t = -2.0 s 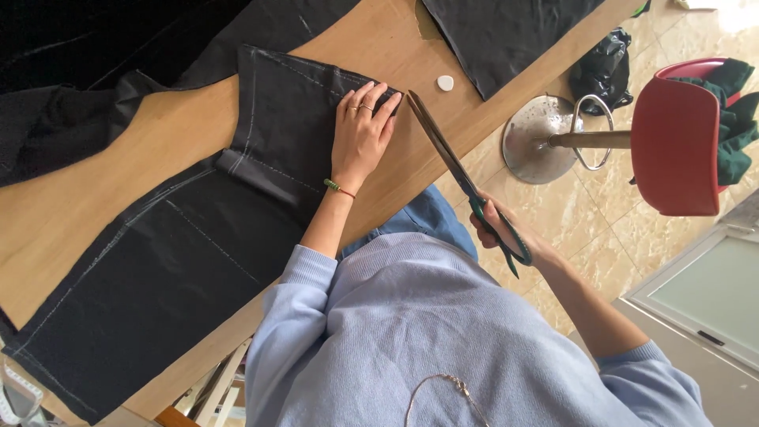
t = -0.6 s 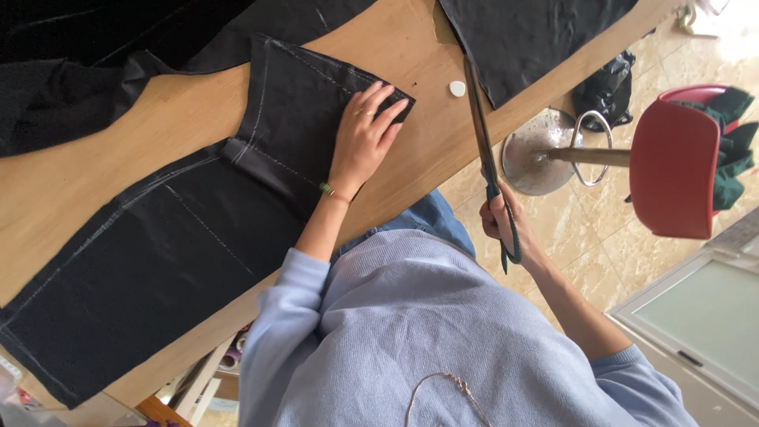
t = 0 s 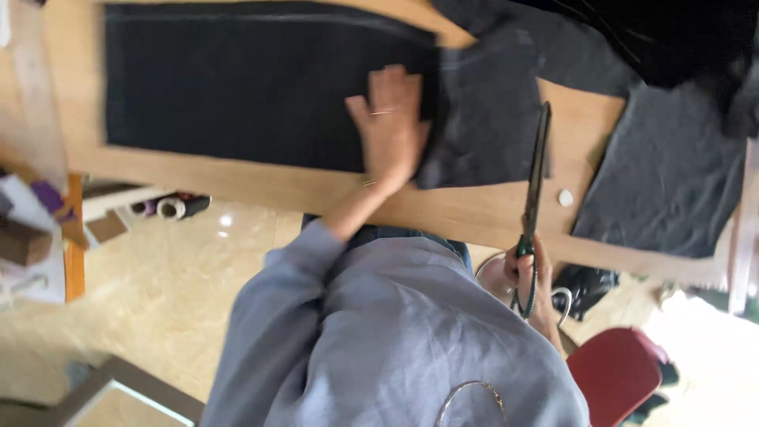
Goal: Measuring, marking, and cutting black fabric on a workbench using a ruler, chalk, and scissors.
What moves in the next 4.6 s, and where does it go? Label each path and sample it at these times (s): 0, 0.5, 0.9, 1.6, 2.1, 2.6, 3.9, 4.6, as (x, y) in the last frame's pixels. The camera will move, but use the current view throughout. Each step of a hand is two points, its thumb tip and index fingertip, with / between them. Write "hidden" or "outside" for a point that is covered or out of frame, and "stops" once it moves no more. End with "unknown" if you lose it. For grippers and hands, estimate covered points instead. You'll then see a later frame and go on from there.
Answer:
green-handled tailor's scissors: (531, 216) (368, 220) (159, 239) (130, 224) (127, 220) (122, 219) (416, 189) (688, 137)
black chalk-marked fabric panel: (320, 95) (363, 91) (294, 122) (294, 122) (294, 122) (294, 122) (382, 108) (336, 94)
left hand: (418, 123)/(405, 78) (283, 123)/(276, 96) (195, 154)/(165, 116) (177, 154)/(172, 126) (177, 154)/(175, 128) (179, 153)/(179, 129) (220, 107)/(197, 94) (274, 66)/(262, 57)
right hand: (530, 257)/(520, 215) (438, 245)/(437, 248) (278, 260)/(278, 230) (225, 254)/(250, 228) (215, 258)/(241, 230) (202, 258)/(237, 231) (430, 227)/(453, 202) (650, 156)/(703, 136)

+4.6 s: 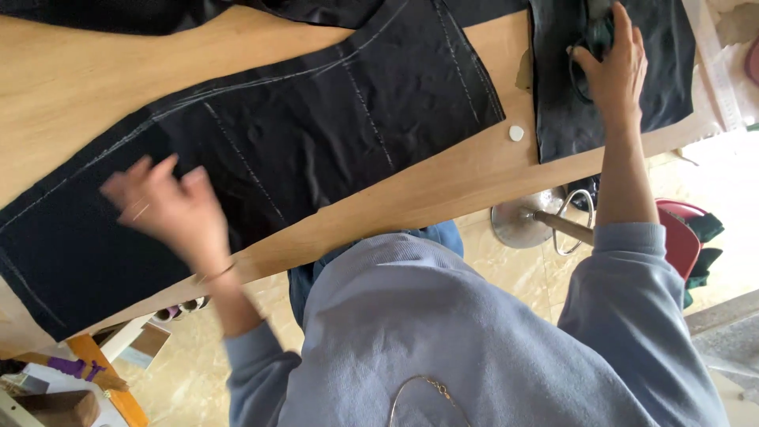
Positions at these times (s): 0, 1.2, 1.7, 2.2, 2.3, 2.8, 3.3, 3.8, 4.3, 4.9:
green-handled tailor's scissors: (596, 26) (662, 1) stops
black chalk-marked fabric panel: (255, 160) (255, 160) (255, 160) (255, 160) (255, 160) (255, 160) (261, 32) (298, 30) (313, 36) (332, 37)
black velvet fabric remnant: (285, 9) outside outside outside outside stops
dark grey folded fabric piece: (599, 83) (599, 83) (599, 83) (636, 72) (632, 70) (676, 54) (681, 31) stops
left hand: (172, 170)/(160, 166) (143, 25)/(68, 52) unknown
right hand: (580, 49)/(621, 4) outside (409, 2)/outside outside outside outside outside outside outside outside

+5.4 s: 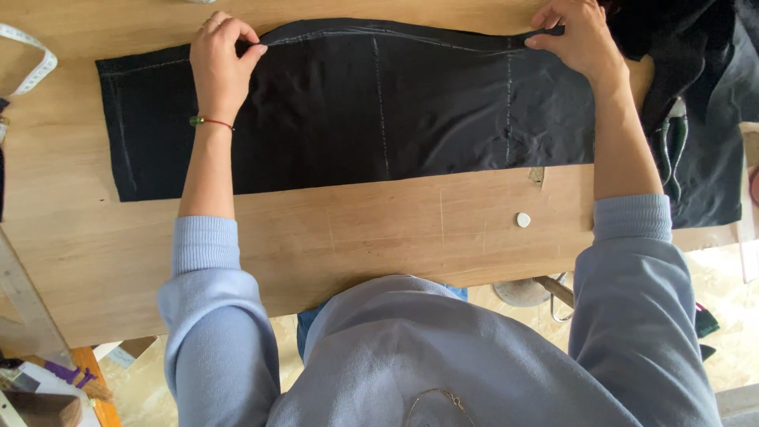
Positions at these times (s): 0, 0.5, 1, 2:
black chalk-marked fabric panel: (374, 109) (370, 110) (365, 115) (377, 140)
left hand: (262, 44)/(250, 44) (265, 58)/(247, 65) (263, 65)/(258, 77) (233, 104)/(216, 98)
right hand: (529, 42)/(536, 23) (524, 43)/(531, 25) (341, 70)/(326, 41) (313, 88)/(328, 87)

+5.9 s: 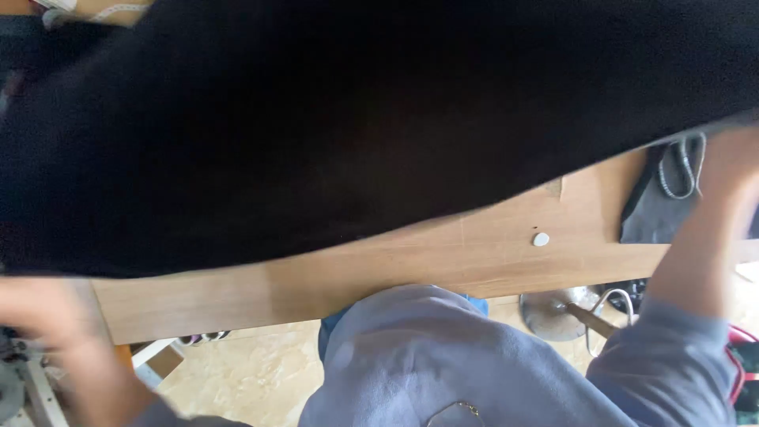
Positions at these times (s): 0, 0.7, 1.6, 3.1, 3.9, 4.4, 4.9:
black chalk-marked fabric panel: (379, 119) (353, 137) (350, 158) (355, 158) (335, 178) (341, 171) (370, 172)
left hand: (43, 239)/(26, 259) (165, 297)/(169, 263) (242, 224)/(208, 210) (310, 252)/(286, 221) (250, 272)/(237, 237) (293, 254)/(279, 220) (508, 264)/(519, 219)
right hand: (680, 139)/(662, 108) (591, 216)/(565, 187) (485, 186)/(499, 157) (526, 162)/(542, 132) (512, 216)/(532, 192) (557, 244)/(580, 225) (522, 230)/(552, 214)

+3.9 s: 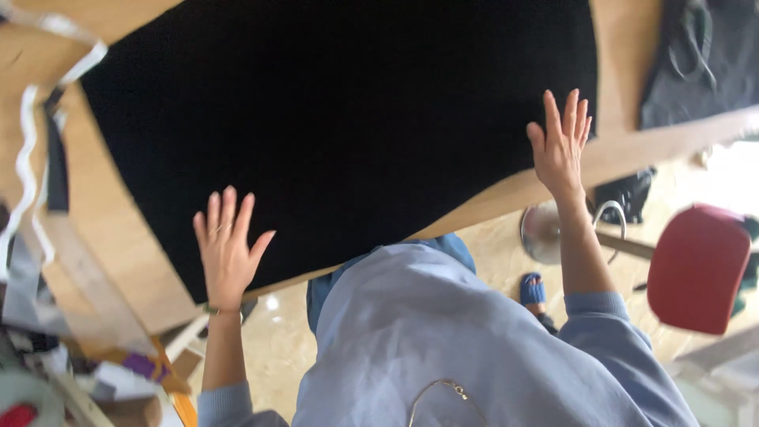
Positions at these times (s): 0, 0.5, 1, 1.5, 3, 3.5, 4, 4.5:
black chalk-marked fabric panel: (344, 119) (348, 108) (369, 108) stops
white tailor's chalk: (565, 141) (565, 141) (565, 141) (567, 136) (630, 106) (625, 105) (626, 107) (706, 74)
left hand: (276, 233)/(256, 197) (317, 206)/(297, 171) (533, 175)/(541, 125) (526, 149)/(547, 124) (290, 184)/(244, 196) (327, 167)/(285, 167) (376, 161)/(335, 149) (431, 148)/(404, 120)
right hand: (529, 127)/(547, 96) (573, 149)/(595, 123) (541, 139)/(569, 116) (552, 147)/(575, 125) (568, 54)/(583, 20) (615, 109)/(625, 84) (624, 111)/(632, 101) (692, 78)/(694, 81)

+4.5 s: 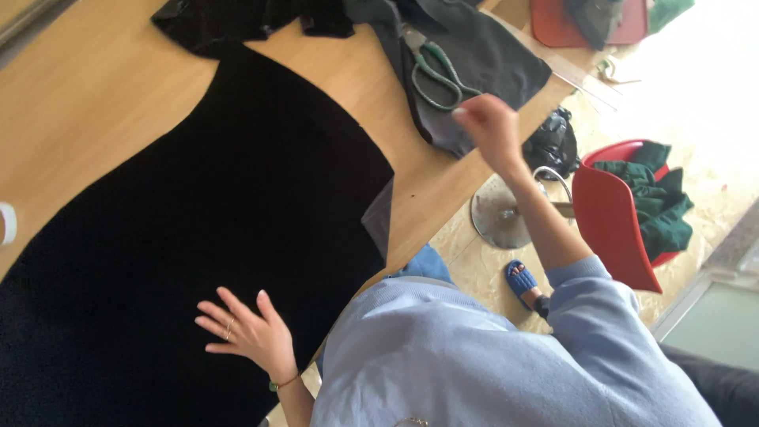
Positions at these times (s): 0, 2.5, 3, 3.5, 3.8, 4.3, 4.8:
white tailor's chalk: (458, 113) hidden hidden (102, 51) (109, 74) hidden hidden
long steel ruler: hidden hidden hidden (75, 72) (79, 112) (66, 136) (46, 177)
left hand: (259, 295)/(215, 292) (202, 299)/(150, 301) (203, 298)/(154, 300) (200, 296)/(152, 300) (195, 294)/(145, 298) (193, 290)/(142, 295) (188, 313)/(139, 329)

